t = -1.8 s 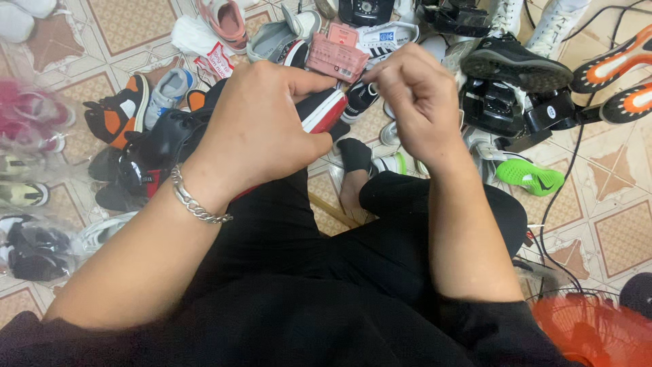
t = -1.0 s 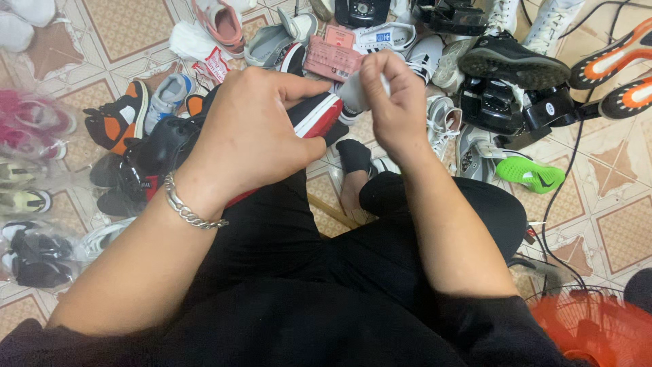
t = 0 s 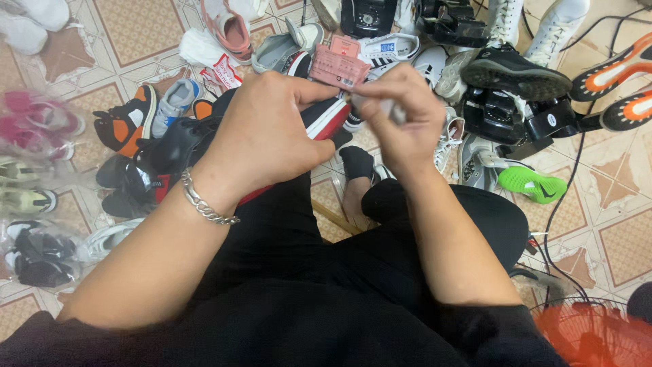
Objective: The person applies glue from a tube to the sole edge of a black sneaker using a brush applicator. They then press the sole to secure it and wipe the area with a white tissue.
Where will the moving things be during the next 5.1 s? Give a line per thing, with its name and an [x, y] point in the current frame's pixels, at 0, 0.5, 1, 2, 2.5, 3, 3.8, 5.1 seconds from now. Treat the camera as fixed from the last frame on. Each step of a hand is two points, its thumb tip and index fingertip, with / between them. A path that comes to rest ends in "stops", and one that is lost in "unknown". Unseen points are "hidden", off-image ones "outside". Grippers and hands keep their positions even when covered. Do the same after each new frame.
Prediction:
black high-top sneaker with red and white sole: [244, 145] [238, 145] [245, 144] [248, 149] [248, 180] [231, 195] [251, 204] [341, 267]
small white tissue: [383, 108] [369, 106] [373, 102] [381, 93] [359, 143] [363, 150] hidden hidden
left hand: [327, 142]/[339, 97] [325, 142]/[340, 109] [317, 154]/[340, 90] [332, 155]/[350, 90] [324, 195]/[343, 121] [322, 206]/[330, 171] [352, 232]/[367, 218] [241, 280]/[241, 240]
right hand: [367, 97]/[366, 109] [362, 92]/[355, 107] [324, 133]/[327, 125] [389, 70]/[379, 58] [349, 163]/[327, 141] [335, 157]/[326, 142] [400, 148]/[399, 132] [431, 266]/[422, 238]

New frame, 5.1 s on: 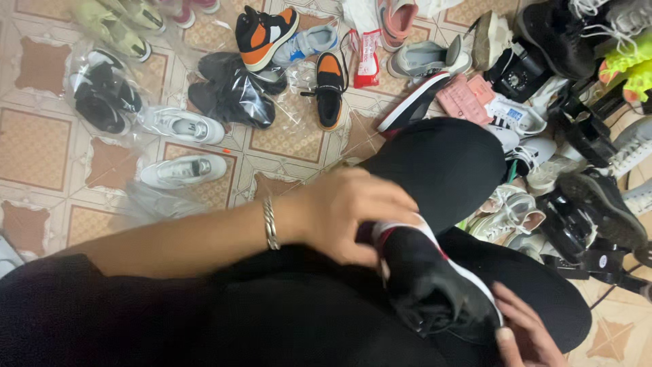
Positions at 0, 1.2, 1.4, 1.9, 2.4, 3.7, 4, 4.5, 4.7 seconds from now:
black high-top sneaker with red and white sole: [438, 285] [430, 254] stops
small white cotton wad: hidden [400, 65] [459, 78] [626, 291] hidden outside outside outside outside
white plastic bottle with blue label: hidden hidden hidden outside [488, 300] hidden hidden outside outside
left hand: [394, 251]/[421, 219] [399, 70]/[396, 69] [459, 83]/[449, 68] [538, 227]/[556, 209] [505, 234]/[516, 225] unknown
right hand: [503, 330]/[504, 301] [581, 225]/[574, 227] [572, 208]/[579, 203] [631, 291]/[622, 258] [467, 287]/[478, 307] outside outside outside outside

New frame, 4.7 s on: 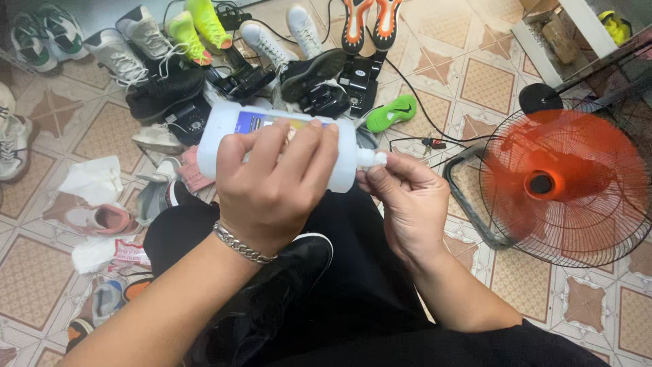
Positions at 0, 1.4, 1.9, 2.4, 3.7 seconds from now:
black high-top sneaker with red and white sole: [260, 304] [260, 304] [260, 304] [260, 304] [228, 252]
small white cotton wad: [380, 158] hidden hidden hidden [388, 177]
white plastic bottle with blue label: [280, 148] [382, 145] [403, 154] [380, 174] hidden
left hand: [321, 124]/[329, 130] [393, 179]/[387, 138] [202, 280]/[226, 252] outside [277, 275]/[282, 224]
right hand: [373, 169]/[379, 157] [361, 199]/[364, 181] [386, 164]/[396, 161] [367, 183]/[386, 175] [387, 180]/[391, 171]

